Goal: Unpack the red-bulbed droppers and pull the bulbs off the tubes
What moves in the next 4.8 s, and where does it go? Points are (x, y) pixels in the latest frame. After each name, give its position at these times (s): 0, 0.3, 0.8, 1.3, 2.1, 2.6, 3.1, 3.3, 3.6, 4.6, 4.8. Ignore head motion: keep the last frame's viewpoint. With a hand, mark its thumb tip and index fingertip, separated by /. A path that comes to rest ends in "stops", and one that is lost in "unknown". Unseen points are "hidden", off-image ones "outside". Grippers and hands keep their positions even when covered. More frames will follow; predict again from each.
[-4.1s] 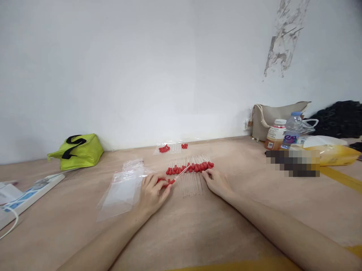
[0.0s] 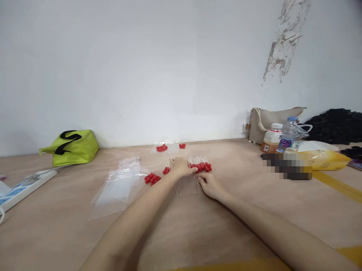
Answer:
red dropper bulb: hidden hidden (175, 182) (176, 191) (180, 197) (167, 193) (143, 169) (147, 174) (147, 176) hidden hidden
clear dropper tube: hidden hidden (181, 171) (186, 190) (186, 196) (190, 185) (188, 177) hidden hidden hidden hidden
left hand: (197, 168)/(188, 172) (196, 167)/(189, 172) (173, 186)/(171, 188) (174, 193)/(173, 191) (175, 197)/(178, 201) (163, 192)/(168, 191) (142, 171)/(139, 167) (146, 173)/(144, 173) (145, 173)/(145, 174) (174, 166)/(167, 166) (172, 163)/(168, 165)
right hand: (200, 178)/(196, 182) (200, 178)/(194, 178) (200, 173)/(197, 175) (190, 192)/(186, 188) (191, 195)/(190, 198) (196, 184)/(195, 187) (190, 177)/(188, 179) (185, 188)/(184, 183) (182, 195)/(183, 183) (198, 179)/(196, 179) (197, 179)/(196, 180)

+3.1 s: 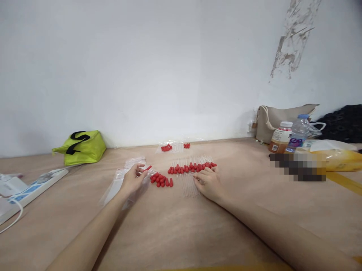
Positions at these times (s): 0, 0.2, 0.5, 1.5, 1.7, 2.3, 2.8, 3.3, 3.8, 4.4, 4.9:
red dropper bulb: (148, 168) (153, 173) (153, 175) hidden hidden hidden hidden hidden hidden hidden hidden
red dropper bulb: hidden hidden hidden hidden hidden (180, 187) (182, 190) (162, 178) (152, 167) (153, 174) hidden
clear dropper tube: hidden hidden hidden hidden hidden (192, 186) (191, 191) (199, 178) (198, 174) hidden hidden
left hand: (148, 170)/(145, 166) (152, 172)/(149, 172) (151, 172)/(150, 173) (179, 165)/(172, 166) (177, 163)/(173, 165) (177, 189)/(177, 188) (182, 191)/(184, 188) (160, 181)/(165, 181) (151, 170)/(149, 166) (151, 170)/(151, 172) (179, 170)/(177, 171)
right hand: (196, 177)/(193, 178) (190, 187)/(190, 182) (188, 194)/(189, 183) (203, 179)/(201, 179) (203, 179)/(201, 180) (197, 191)/(194, 181) (194, 190)/(192, 191) (203, 180)/(202, 182) (202, 176)/(199, 178) (193, 193)/(195, 179) (208, 178)/(207, 182)

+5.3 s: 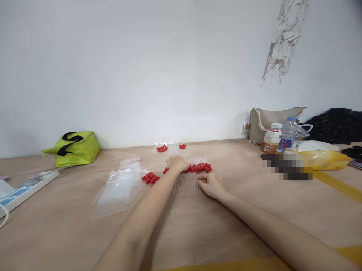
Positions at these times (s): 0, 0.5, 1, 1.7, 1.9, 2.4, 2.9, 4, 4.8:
red dropper bulb: hidden (174, 179) (172, 190) (174, 200) (150, 178) (144, 175) (143, 177) hidden hidden
clear dropper tube: hidden (185, 172) (182, 190) (182, 198) (194, 178) (190, 177) hidden hidden hidden
left hand: (188, 165)/(182, 164) (174, 180)/(173, 181) (172, 194)/(174, 189) (169, 199)/(171, 201) (149, 180)/(153, 178) (142, 174)/(141, 173) (140, 172)/(140, 171) unknown
right hand: (200, 181)/(197, 184) (205, 168)/(200, 173) (187, 192)/(185, 190) (191, 196)/(190, 198) (197, 180)/(195, 181) (192, 178)/(189, 178) (182, 192)/(188, 185) (196, 182)/(206, 185) (188, 194)/(184, 186)

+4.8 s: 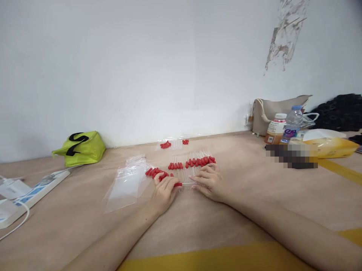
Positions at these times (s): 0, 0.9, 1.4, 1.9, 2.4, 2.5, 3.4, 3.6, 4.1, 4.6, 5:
red dropper bulb: (178, 184) (170, 176) (150, 164) (152, 170) hidden hidden hidden hidden hidden hidden hidden
clear dropper tube: (190, 184) (196, 171) (196, 169) hidden hidden hidden hidden hidden hidden hidden hidden
red dropper bulb: hidden hidden hidden hidden hidden hidden (182, 159) (176, 177) (183, 187) (182, 189) (180, 191)
clear dropper tube: hidden hidden hidden hidden hidden hidden (185, 150) (186, 172) (189, 186) (189, 188) (190, 189)
left hand: (179, 185)/(180, 183) (165, 180)/(169, 176) (149, 166)/(146, 163) (150, 167)/(150, 168) (170, 165)/(170, 165) (181, 163)/(179, 164) (181, 161)/(179, 164) (175, 178)/(175, 177) (180, 188)/(180, 187) (184, 189)/(182, 188) (177, 189)/(178, 190)
right hand: (193, 186)/(190, 179) (203, 172)/(200, 172) (198, 172)/(196, 171) (193, 189)/(193, 174) (196, 193)/(193, 172) (197, 193)/(193, 172) (206, 164)/(203, 162) (200, 174)/(200, 159) (192, 187)/(189, 184) (193, 189)/(188, 188) (198, 188)/(193, 188)

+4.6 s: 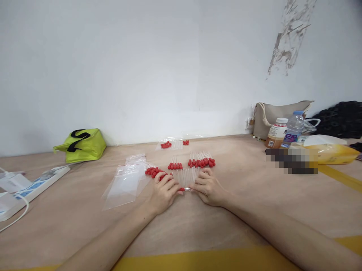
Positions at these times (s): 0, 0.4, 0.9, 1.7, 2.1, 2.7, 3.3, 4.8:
red dropper bulb: (182, 189) (179, 191) (140, 162) (153, 170) hidden hidden hidden hidden
clear dropper tube: (188, 189) (189, 190) (200, 168) hidden hidden hidden hidden hidden
red dropper bulb: hidden hidden hidden hidden hidden hidden (180, 183) (151, 169)
clear dropper tube: hidden hidden hidden hidden hidden hidden (193, 181) (205, 171)
left hand: (183, 190)/(181, 189) (176, 189)/(177, 190) (140, 165)/(140, 161) (151, 165)/(150, 162) (178, 173)/(178, 172) (207, 162)/(201, 161) (176, 185)/(176, 185) (151, 170)/(154, 164)
right hand: (193, 189)/(188, 188) (197, 189)/(192, 188) (202, 169)/(199, 169) (193, 187)/(195, 173) (204, 168)/(204, 168) (216, 162)/(214, 163) (197, 184)/(193, 171) (209, 173)/(207, 174)

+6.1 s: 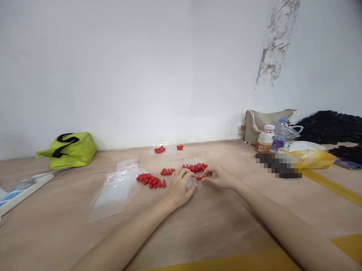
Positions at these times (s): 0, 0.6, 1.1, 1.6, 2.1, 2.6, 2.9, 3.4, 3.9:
red dropper bulb: hidden (204, 168) (205, 168) (197, 181) (195, 189) (196, 193) (203, 185) (211, 173) (210, 175)
clear dropper tube: hidden hidden hidden (189, 181) (189, 189) (191, 193) (184, 186) (174, 174) (180, 181)
left hand: (196, 185)/(197, 179) (200, 194)/(197, 182) (194, 196)/(189, 180) (185, 188)/(189, 180) (186, 189)/(188, 189) (187, 192)/(188, 193) (179, 189)/(183, 188) (168, 180)/(174, 174) (178, 183)/(181, 186)
right hand: (203, 178)/(203, 178) (205, 167)/(211, 171) (206, 162)/(208, 166) (202, 180)/(201, 181) (196, 190)/(194, 187) (199, 194)/(199, 195) (205, 185)/(203, 188) (213, 175)/(209, 171) (211, 176)/(210, 177)

